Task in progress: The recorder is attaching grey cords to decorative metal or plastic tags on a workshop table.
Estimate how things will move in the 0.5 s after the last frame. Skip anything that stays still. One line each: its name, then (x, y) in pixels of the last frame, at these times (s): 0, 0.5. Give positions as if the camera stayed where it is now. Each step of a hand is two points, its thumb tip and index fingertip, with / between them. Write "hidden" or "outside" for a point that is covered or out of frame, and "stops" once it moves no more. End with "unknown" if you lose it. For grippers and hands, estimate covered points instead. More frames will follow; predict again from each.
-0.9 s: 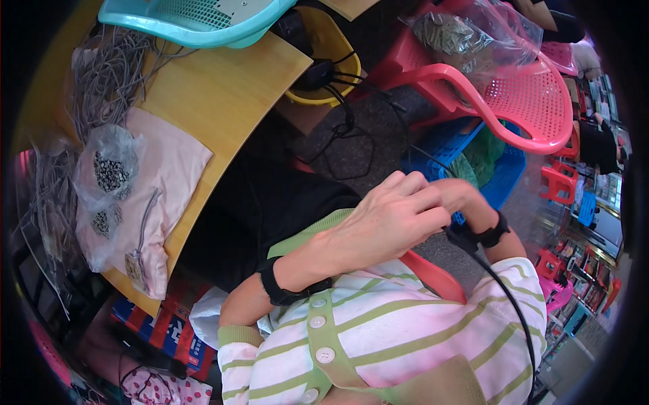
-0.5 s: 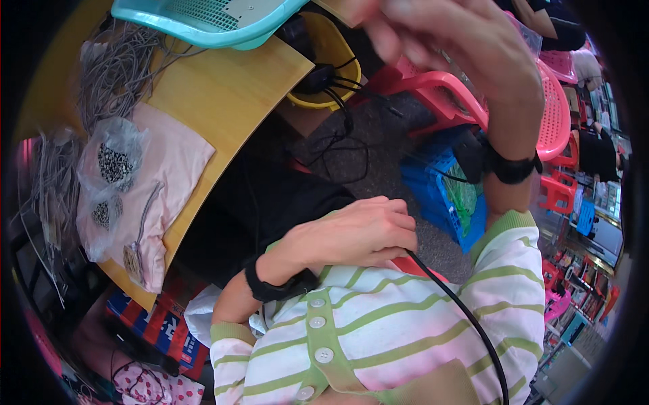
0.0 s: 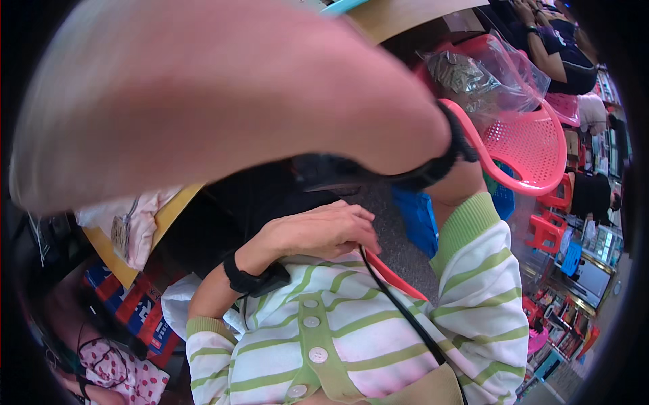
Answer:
black cable: (398, 303) (376, 297)
left hand: (354, 251)/(375, 248) (272, 235)/(277, 208)
right hand: (120, 130)/(117, 137) (46, 223)/(49, 213)

